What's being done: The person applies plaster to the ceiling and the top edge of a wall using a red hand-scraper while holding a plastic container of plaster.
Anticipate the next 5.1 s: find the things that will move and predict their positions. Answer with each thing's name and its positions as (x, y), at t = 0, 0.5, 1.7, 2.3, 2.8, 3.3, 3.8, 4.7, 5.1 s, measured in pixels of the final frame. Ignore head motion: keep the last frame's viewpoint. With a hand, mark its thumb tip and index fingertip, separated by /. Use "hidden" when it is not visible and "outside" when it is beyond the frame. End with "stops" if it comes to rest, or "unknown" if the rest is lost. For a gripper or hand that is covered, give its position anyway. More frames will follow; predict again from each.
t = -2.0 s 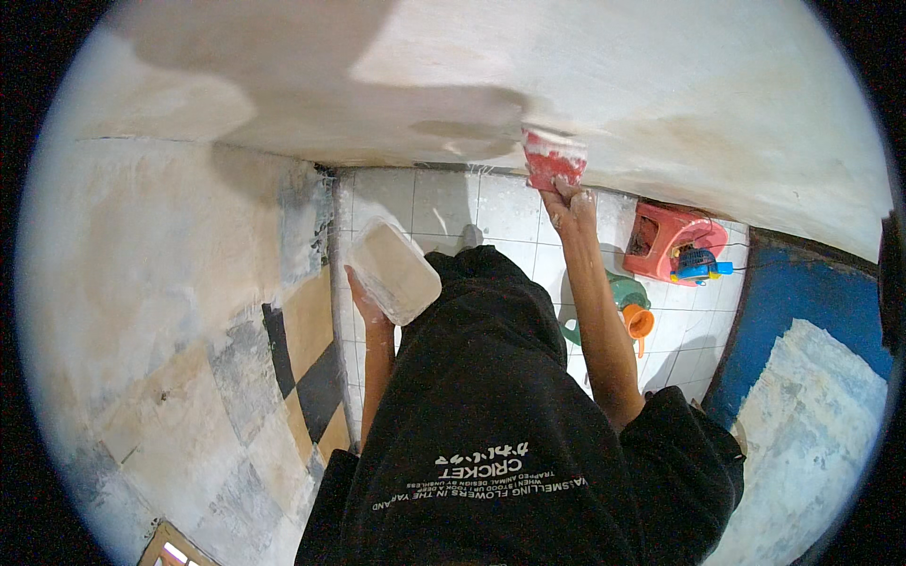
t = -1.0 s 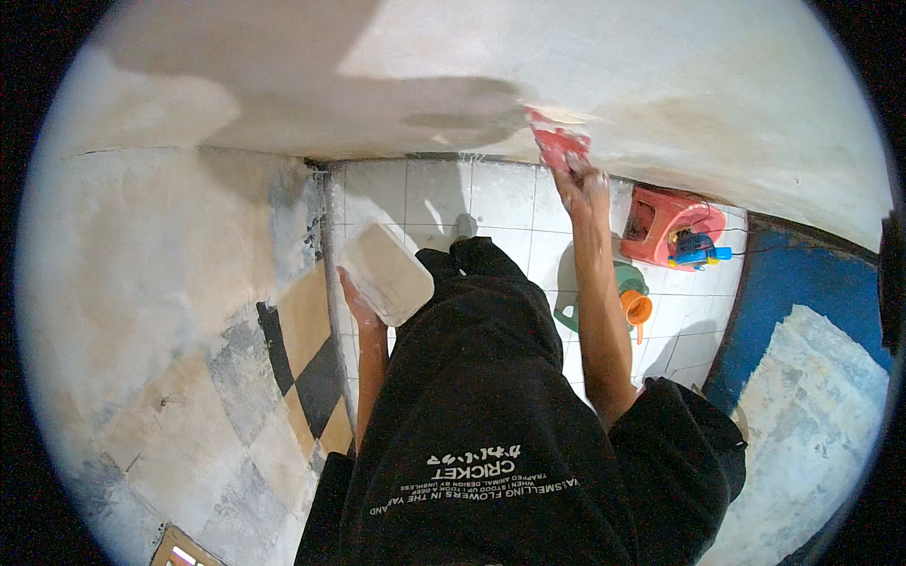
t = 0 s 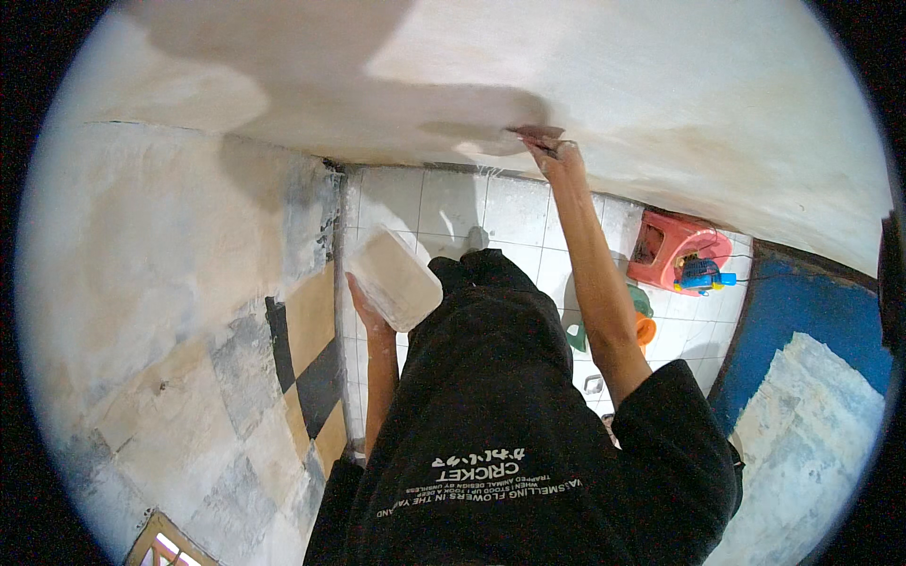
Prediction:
red plaster scraper: (538, 137) (532, 166) (544, 183) (562, 118) (506, 169) (555, 117) (544, 156) (580, 158) (659, 122)
translucent plastic plaster container: (395, 280) (405, 272) (409, 265) (416, 261) (399, 277) (403, 289) (392, 288) (403, 304) (433, 332)
left hand: (346, 277)/(370, 253) (358, 267)/(383, 244) (363, 264)/(386, 241) (375, 261)/(396, 239) (357, 281)/(377, 256) (362, 295)/(380, 270) (351, 292)/(369, 266) (362, 307)/(379, 282) (396, 339)/(408, 315)
right hand: (548, 132)/(537, 123) (543, 153)/(536, 142) (544, 187)/(546, 185) (580, 130)/(592, 130) (520, 180)/(523, 177) (576, 137)/(582, 135) (557, 170)/(560, 168) (595, 177)/(597, 174) (683, 162)/(678, 155)

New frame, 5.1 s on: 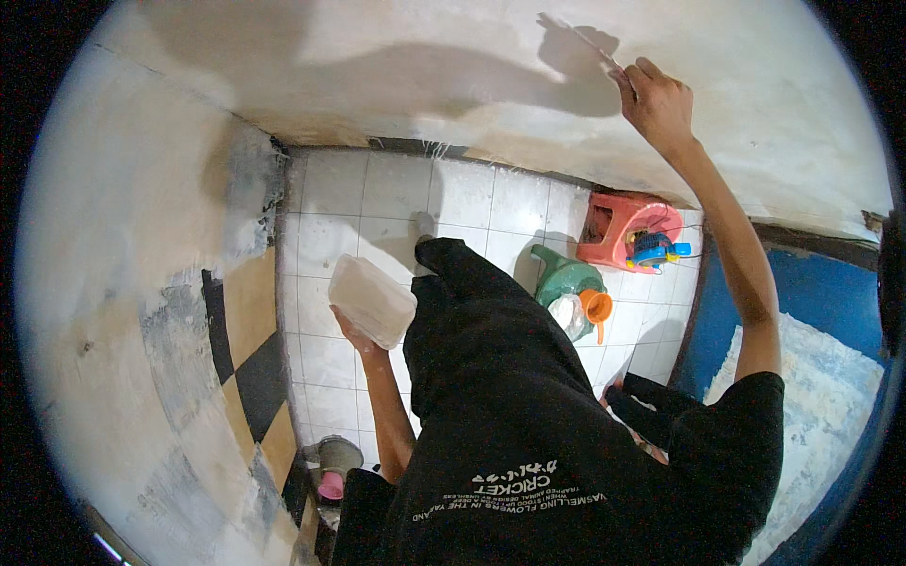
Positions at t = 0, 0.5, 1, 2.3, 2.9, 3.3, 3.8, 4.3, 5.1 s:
red plaster scraper: (595, 51) (506, 89) (604, 84) (554, 160) (581, 137) (527, 132) (624, 68) (529, 124) (668, 126)
translucent plastic plaster container: (372, 301) (388, 327) (382, 298) (402, 250) (420, 228) (427, 232) (398, 274) (385, 271) (426, 252)
left hand: (331, 309)/(345, 285) (346, 331)/(361, 304) (339, 305)/(353, 276) (357, 246)/(376, 225) (376, 223)/(394, 204) (381, 227)/(400, 207) (357, 273)/(377, 248) (341, 272)/(359, 245) (371, 248)/(399, 225)
right hand: (622, 86)/(617, 80) (520, 101)/(519, 96) (618, 111)/(618, 110) (566, 163)/(560, 155) (591, 150)/(585, 141) (545, 143)/(537, 136) (642, 89)/(650, 91) (545, 137)/(548, 138) (702, 151)/(702, 123)

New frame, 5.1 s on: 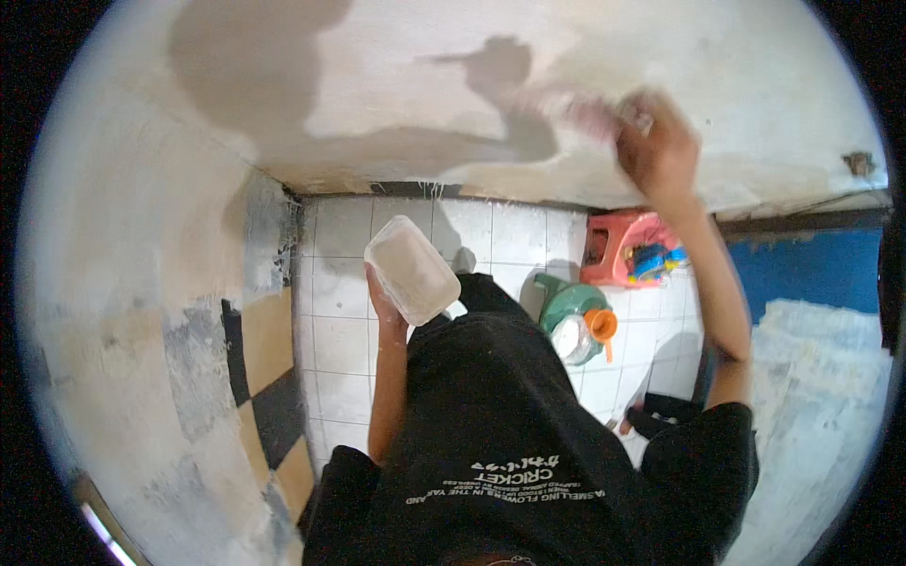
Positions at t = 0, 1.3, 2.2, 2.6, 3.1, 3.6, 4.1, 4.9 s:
red plaster scraper: (580, 113) (338, 204) (312, 188) (389, 152) (397, 154) (388, 121) (394, 138) (405, 108)
translucent plastic plaster container: (412, 270) (345, 208) (310, 192) (273, 226) (259, 258) (263, 265) stops
left hand: (364, 268)/(388, 249) (299, 213)/(323, 196) (273, 185)/(299, 175) (234, 221)/(261, 211) (222, 253)/(247, 244) (226, 257)/(249, 250) unknown
right hand: (620, 127)/(609, 101) (341, 203)/(359, 205) (332, 184)/(326, 188) (409, 139)/(399, 138) (402, 147)/(400, 146) (404, 122)/(394, 118) (405, 135)/(399, 133) (424, 114)/(414, 110)

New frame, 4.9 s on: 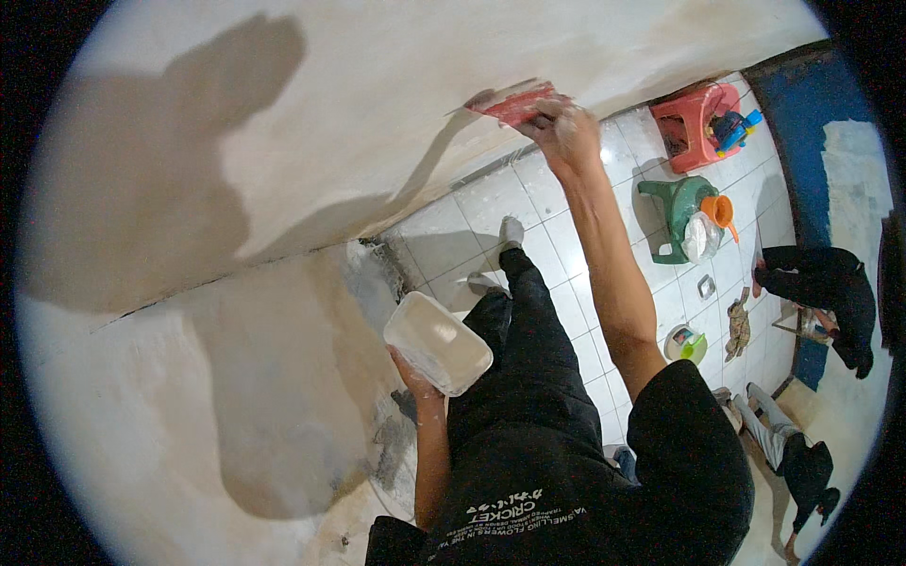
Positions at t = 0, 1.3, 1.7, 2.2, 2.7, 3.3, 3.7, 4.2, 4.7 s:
red plaster scraper: (518, 103) (550, 94) (546, 135) (567, 116) (555, 93) (538, 89) (680, 175) (634, 179) (621, 172)
translucent plastic plaster container: (437, 344) (436, 349) (447, 341) (448, 342) (451, 327) (495, 322) (584, 243) (614, 194) (612, 177)
left hand: (387, 351)/(403, 326) (389, 350)/(405, 330) (398, 336)/(412, 313) (400, 340)/(413, 317) (399, 330)/(416, 309) (449, 329)/(463, 303) (537, 248)/(547, 222) (580, 196)/(582, 181) (578, 173)/(577, 161)
right hand: (548, 103)/(533, 102) (570, 93)/(559, 91) (556, 120)/(548, 121) (587, 122)/(578, 118) (575, 92)/(564, 89) (566, 80)/(551, 78) (703, 176)/(697, 168) (643, 176)/(645, 169) (626, 167)/(626, 158)

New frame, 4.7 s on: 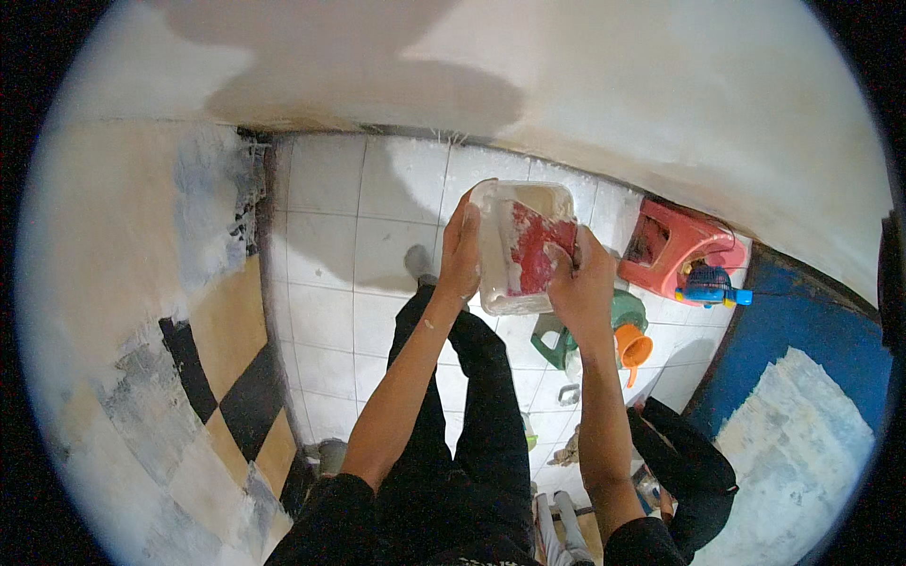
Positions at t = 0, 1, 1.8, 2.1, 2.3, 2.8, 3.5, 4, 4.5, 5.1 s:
red plaster scraper: (538, 249) (563, 157) (545, 123) (556, 157) (560, 122) (569, 135) (581, 127) (579, 121) (559, 119) (492, 142)
translucent plastic plaster container: (521, 246) (456, 250) (441, 306) (444, 317) (437, 321) (445, 319) (452, 325) (436, 331) (432, 335) (417, 330)
left hand: (471, 206)/(491, 190) (401, 245)/(422, 223) (381, 313)/(400, 287) (389, 317)/(409, 293) (382, 320)/(402, 296) (388, 315)/(410, 292) (393, 323)/(415, 299) (383, 326)/(411, 302) (379, 332)/(401, 309) unknown
right hand: (551, 249)/(562, 237) (577, 166)/(571, 155) (552, 123)/(542, 112) (573, 157)/(562, 145) (575, 130)/(563, 120) (585, 141)/(575, 127) (601, 151)/(588, 127) (601, 151)/(584, 128) (573, 155)/(562, 133) (514, 143)/(502, 127)

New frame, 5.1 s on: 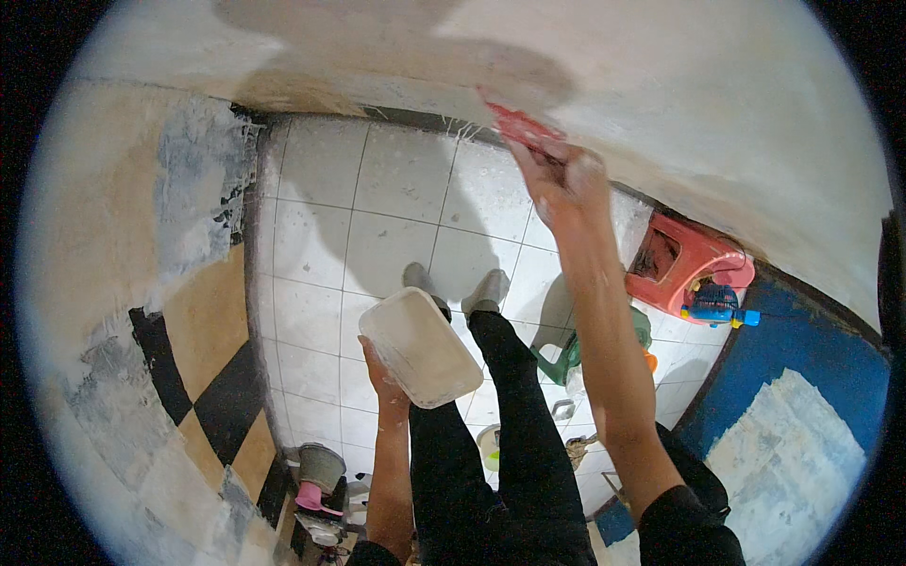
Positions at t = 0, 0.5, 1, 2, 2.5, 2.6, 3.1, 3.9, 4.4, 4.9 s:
red plaster scraper: (524, 127) (517, 163) (546, 150) (667, 156) (616, 135) (632, 172) (485, 253) (421, 241) (462, 200) (525, 71)
translucent plastic plaster container: (416, 341) (401, 336) (403, 340) (423, 343) (446, 324) (455, 303) (453, 258) (369, 235) (398, 200) (377, 235)
right hand: (550, 131)/(535, 113) (538, 153)/(524, 143) (570, 151)/(557, 141) (672, 182)/(665, 163) (644, 156)/(632, 150) (654, 204)/(647, 197) (526, 267)/(523, 241) (451, 233)/(455, 222) (491, 223)/(483, 213) (563, 85)/(545, 83)

